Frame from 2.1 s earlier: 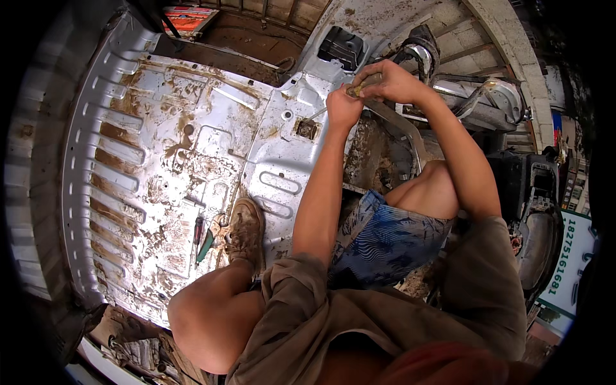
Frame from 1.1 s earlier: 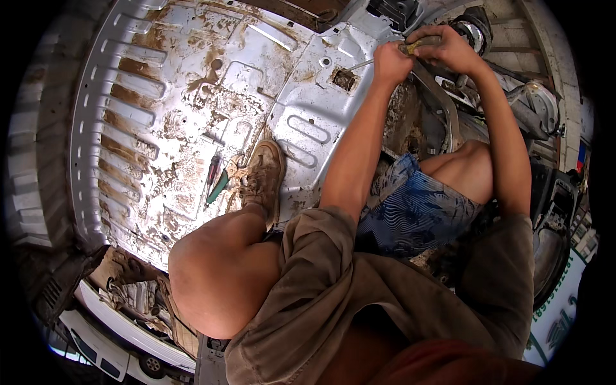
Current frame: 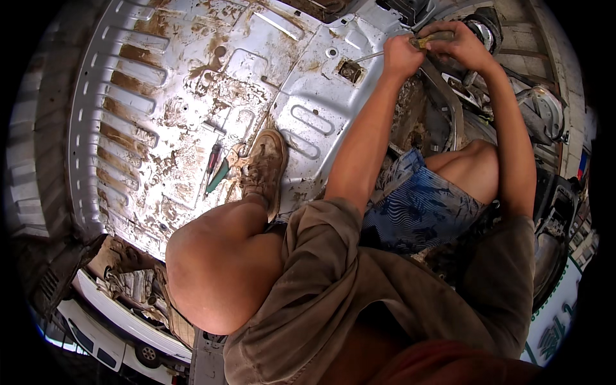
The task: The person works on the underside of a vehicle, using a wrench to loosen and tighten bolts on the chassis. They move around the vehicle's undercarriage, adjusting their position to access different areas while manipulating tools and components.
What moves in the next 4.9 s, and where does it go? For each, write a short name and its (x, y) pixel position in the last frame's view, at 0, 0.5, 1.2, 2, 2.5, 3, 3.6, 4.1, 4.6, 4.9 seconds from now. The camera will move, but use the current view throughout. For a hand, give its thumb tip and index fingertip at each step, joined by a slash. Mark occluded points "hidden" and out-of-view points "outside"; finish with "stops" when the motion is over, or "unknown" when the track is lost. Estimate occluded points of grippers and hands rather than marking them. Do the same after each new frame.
long screwdriver with yellow handle: (399, 48) (400, 47) (400, 47) (402, 46) (398, 44) (396, 42) (394, 41) (390, 41) stops
left hand: (425, 46)/(418, 42) (426, 44)/(419, 40) (425, 44)/(418, 42) (424, 45)/(417, 43) (423, 42)/(416, 41) (419, 40)/(414, 40) (417, 35)/(411, 37) (416, 32)/(409, 35) stops
right hand: (429, 47)/(423, 39) (431, 45)/(424, 38) (430, 43)/(424, 37) (432, 43)/(426, 33) (429, 40)/(425, 30) (424, 36)/(427, 21) (420, 33)/(421, 19) (418, 33)/(417, 20) (412, 34)/(419, 25) (412, 33)/(419, 25)

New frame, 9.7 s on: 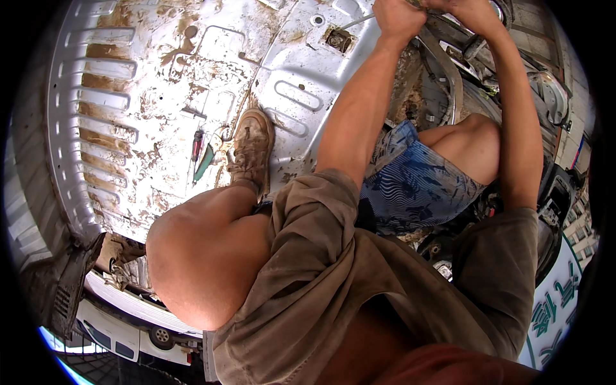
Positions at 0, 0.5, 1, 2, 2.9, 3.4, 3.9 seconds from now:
right hand: (422, 3)/outside (424, 2)/outside (428, 2)/outside (433, 3)/outside (429, 5)/(446, 8) stops

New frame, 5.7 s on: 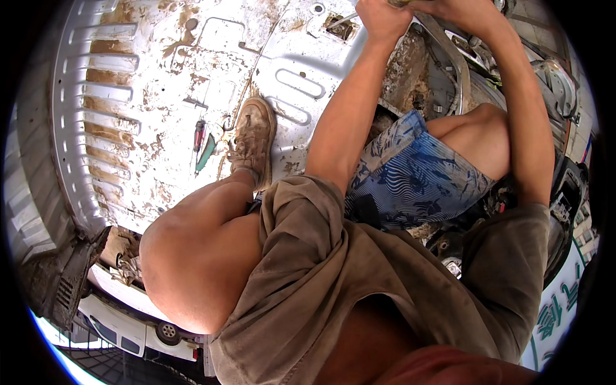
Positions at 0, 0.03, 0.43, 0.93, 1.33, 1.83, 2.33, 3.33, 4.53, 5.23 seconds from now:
long screwdriver with yellow handle: (379, 6) (379, 5) (374, 4) (362, 8) (363, 8) (372, 7) (371, 11) outside outside outside
left hand: outside outside outside outside outside (392, 5)/(381, 9) (370, 8)/(365, 13) outside/(336, 3) outside/(320, 1) outside
right hand: (416, 5)/outside (415, 4)/outside outside outside outside (423, 5)/outside (407, 16)/(399, 7) outside outside outside

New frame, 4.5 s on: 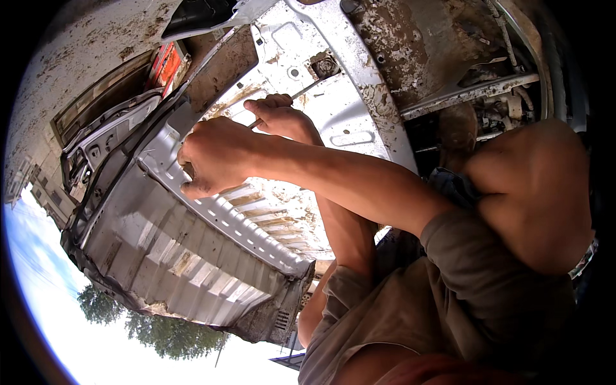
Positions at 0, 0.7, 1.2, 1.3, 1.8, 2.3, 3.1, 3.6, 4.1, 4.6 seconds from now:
long screwdriver with yellow handle: (259, 121) (258, 124) (257, 121) (256, 121) (254, 129) (256, 127) (255, 129) (255, 125) (248, 124) (242, 87)
left hand: (241, 107)/(275, 109) (249, 103)/(273, 104) (248, 99)/(270, 99) (249, 100)/(270, 99) (248, 100)/(265, 97) (248, 98)/(262, 94) (242, 98)/(252, 90) (242, 100)/(250, 90) (247, 98)/(251, 87) (254, 68)/(257, 56)
right hand: (196, 190)/(208, 169) (197, 192)/(196, 167) (194, 197)/(197, 169) (195, 197)/(197, 170) (195, 200)/(203, 177) (197, 198)/(206, 177) (195, 198)/(202, 175) (197, 189)/(206, 168) (195, 180)/(207, 161) (180, 125)/(185, 122)

